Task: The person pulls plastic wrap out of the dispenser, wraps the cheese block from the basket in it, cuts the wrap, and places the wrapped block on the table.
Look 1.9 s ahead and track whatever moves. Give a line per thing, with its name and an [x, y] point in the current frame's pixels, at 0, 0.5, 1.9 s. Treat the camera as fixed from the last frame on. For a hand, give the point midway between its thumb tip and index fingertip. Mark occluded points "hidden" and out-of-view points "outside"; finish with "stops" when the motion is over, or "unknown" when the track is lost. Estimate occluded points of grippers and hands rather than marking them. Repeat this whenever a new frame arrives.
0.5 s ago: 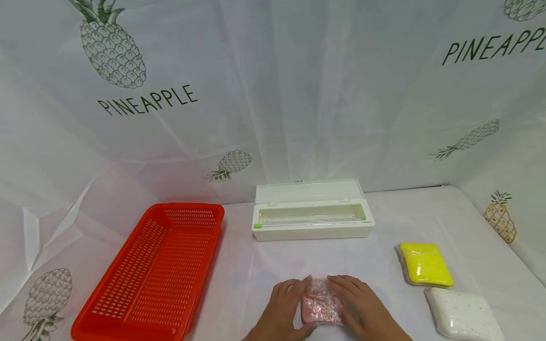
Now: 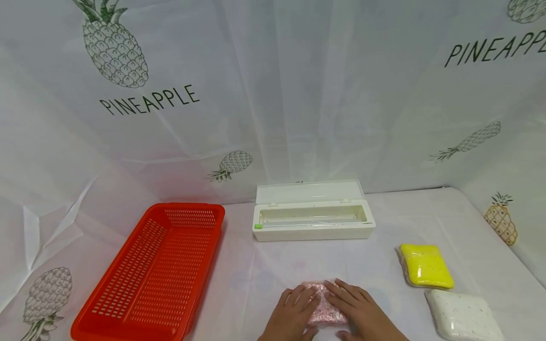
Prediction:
left hand: [321, 321] [321, 308] unknown
right hand: [332, 317] [335, 303] unknown

